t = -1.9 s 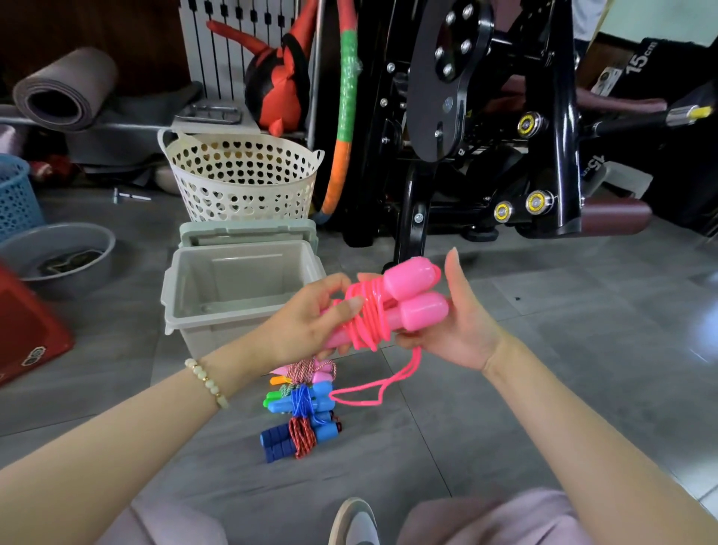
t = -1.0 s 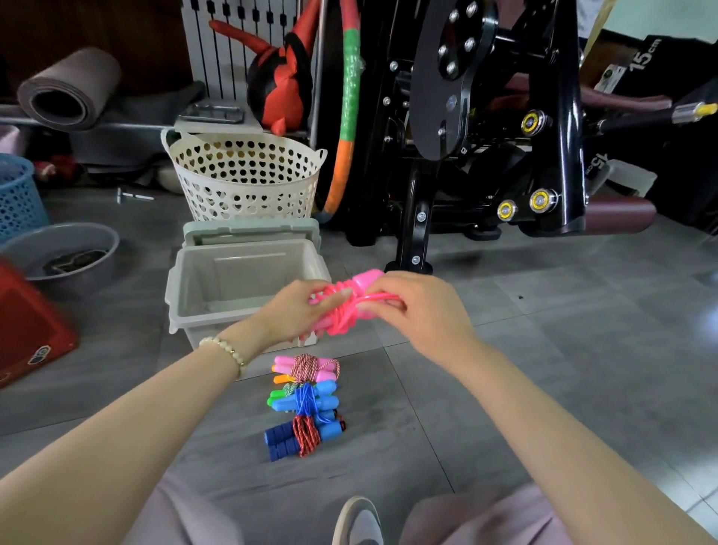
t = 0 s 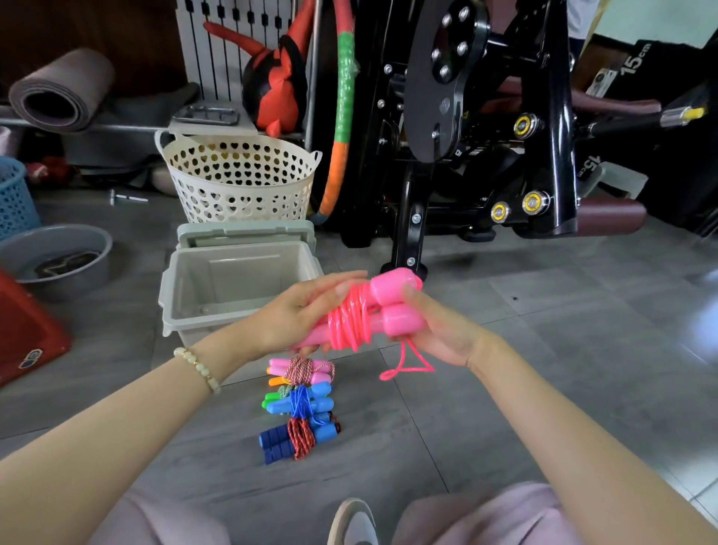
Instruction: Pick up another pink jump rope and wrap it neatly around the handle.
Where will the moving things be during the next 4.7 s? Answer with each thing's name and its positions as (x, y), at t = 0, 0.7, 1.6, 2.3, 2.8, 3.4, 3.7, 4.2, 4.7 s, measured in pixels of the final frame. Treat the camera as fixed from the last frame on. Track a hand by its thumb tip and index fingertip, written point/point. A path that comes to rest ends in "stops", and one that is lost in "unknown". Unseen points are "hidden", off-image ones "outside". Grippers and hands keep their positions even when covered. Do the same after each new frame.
pink jump rope with hot pink cord: (355, 315) (318, 273) (354, 330) (339, 264) (331, 275) (338, 280) (336, 277) (333, 282) (325, 283)
left hand: (350, 285)/(371, 276) (309, 250)/(313, 268) (364, 324)/(357, 321) (321, 241)/(351, 289) (344, 239)/(353, 274) (340, 240)/(372, 273) (335, 237)/(360, 273) (340, 244)/(347, 290) (339, 247)/(339, 288)
right hand: (393, 279)/(347, 292) (343, 326)/(338, 325) (376, 289)/(355, 298) (359, 256)/(369, 238) (358, 260)/(349, 252) (346, 273)/(353, 262) (347, 271)/(349, 277) (343, 276)/(338, 282) (335, 281)/(330, 285)

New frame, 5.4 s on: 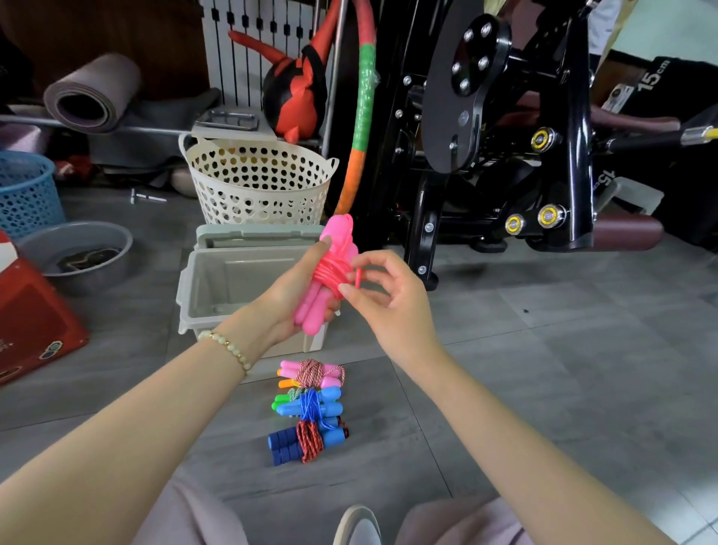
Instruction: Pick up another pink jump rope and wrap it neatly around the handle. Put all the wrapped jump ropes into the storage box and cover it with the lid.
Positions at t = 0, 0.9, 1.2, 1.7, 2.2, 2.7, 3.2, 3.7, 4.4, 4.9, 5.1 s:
pink jump rope with hot pink cord: (332, 273) (349, 280) (344, 289) (348, 289) (349, 282) (320, 257) (345, 266) (368, 270) (355, 347) (346, 359) (351, 350)
left hand: (335, 238)/(353, 276) (354, 240)/(370, 285) (356, 252)/(361, 294) (363, 253)/(367, 300) (357, 247)/(372, 281) (316, 231)/(333, 257) (345, 236)/(351, 261) (374, 269)/(370, 241) (306, 337)/(309, 340) (323, 373)/(319, 363) (317, 367)/(316, 358)
right hand: (341, 285)/(349, 270) (364, 279)/(361, 282) (350, 287)/(348, 297) (349, 286)/(348, 298) (363, 271)/(364, 273) (381, 263)/(377, 273) (358, 251)/(355, 267) (377, 252)/(365, 263) (359, 334)/(351, 340) (348, 350)/(340, 363) (354, 341)/(343, 355)

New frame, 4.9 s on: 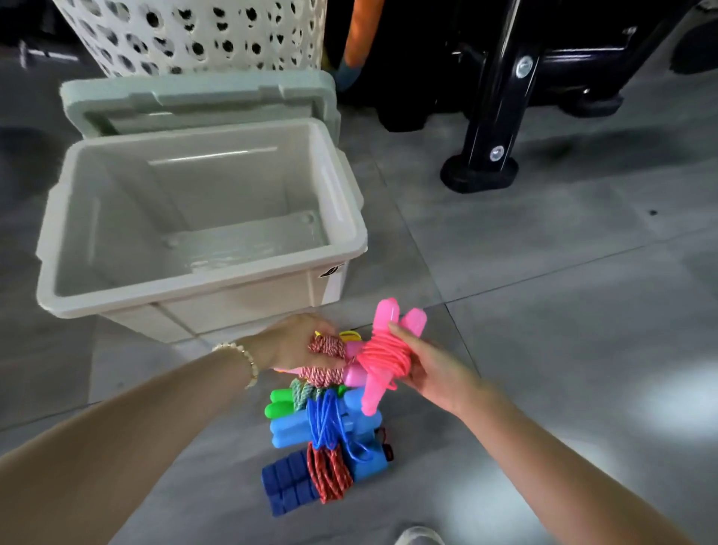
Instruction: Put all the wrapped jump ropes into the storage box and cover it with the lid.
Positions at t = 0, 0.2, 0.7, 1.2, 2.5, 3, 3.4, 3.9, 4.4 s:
pink jump rope with hot pink cord: (386, 354) (398, 344) (266, 181) (269, 241) (262, 237) stops
pink jump rope with striped cord: (324, 362) (316, 362) (161, 172) (224, 246) stops
light blue jump rope with blue cord: (325, 419) (325, 419) hidden hidden (331, 419) (335, 408) (345, 342) (118, 159) (191, 237)
navy and blue jump rope with red-black cord: (328, 472) (328, 472) (328, 472) (328, 472) (328, 472) (335, 461) (380, 411) (286, 176) (298, 230)
left hand: (344, 360)/(338, 334) (333, 351)/(331, 336) (159, 144)/(176, 170) (217, 237)/(219, 241) (324, 434)/(317, 389) (339, 423)/(320, 394) (349, 358)/(313, 338) (119, 165)/(139, 172) (193, 242)/(196, 233)
right hand: (387, 327)/(372, 339) (400, 313)/(377, 331) (256, 150)/(263, 174) (251, 219)/(275, 232) (357, 446)/(371, 469) (345, 441)/(343, 446) (394, 380)/(389, 386) (288, 143)/(292, 149) (295, 206)/(309, 211)

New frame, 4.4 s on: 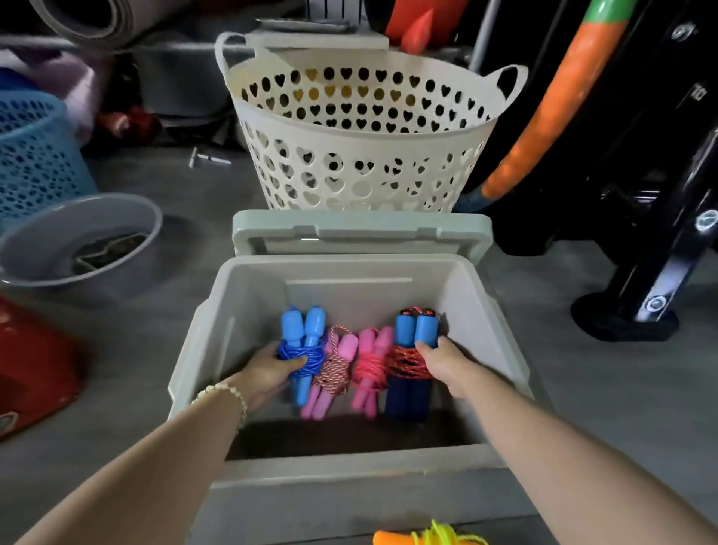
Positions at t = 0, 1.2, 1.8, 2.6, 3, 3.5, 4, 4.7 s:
light blue jump rope with blue cord: (301, 355) (287, 400) stops
navy and blue jump rope with red-black cord: (412, 363) (424, 373) stops
orange jump rope with yellow cord: (435, 537) (435, 537) outside (372, 473) (307, 358) (304, 380) stops
green jump rope with green-white cord: outside outside outside hidden (400, 370) (374, 416) stops
pale green storage box lid: (361, 238) (361, 238) (361, 238) (361, 238) (361, 238) (361, 238) (361, 235) (378, 156)
left hand: (304, 365)/(307, 352) outside/(437, 529) outside/(411, 543) (421, 413)/(385, 402) (321, 363)/(313, 360) (321, 342)/(308, 328) (353, 240)/(335, 202) (380, 79)/(355, 27)
right hand: (416, 339)/(426, 342) outside outside (499, 389)/(484, 396) (376, 339)/(402, 344) (381, 327)/(392, 332) (415, 241)/(438, 212) (580, 146)/(638, 79)

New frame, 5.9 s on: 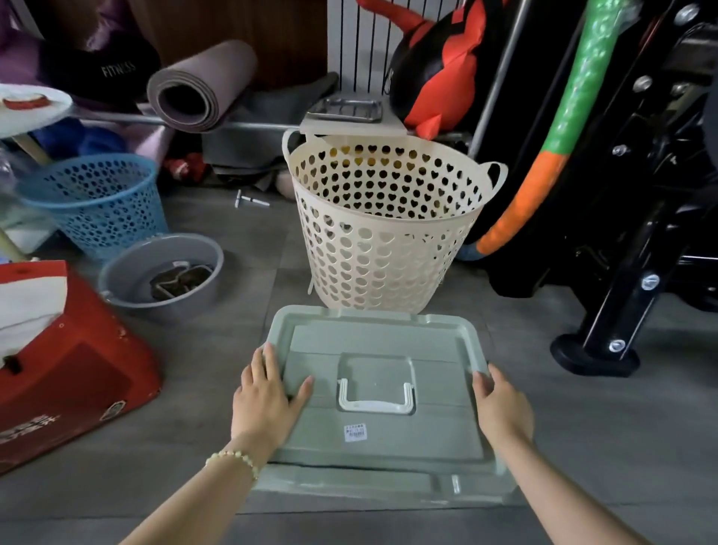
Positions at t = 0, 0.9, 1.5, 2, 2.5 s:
left hand: (312, 372)/(265, 343) (381, 397)/(356, 357) (297, 376)/(252, 342) (278, 405)/(262, 424) (265, 394)/(263, 399)
right hand: (479, 370)/(491, 361) (480, 390)/(501, 398) (346, 494)/(356, 403) (344, 493)/(352, 404) (349, 482)/(355, 397)

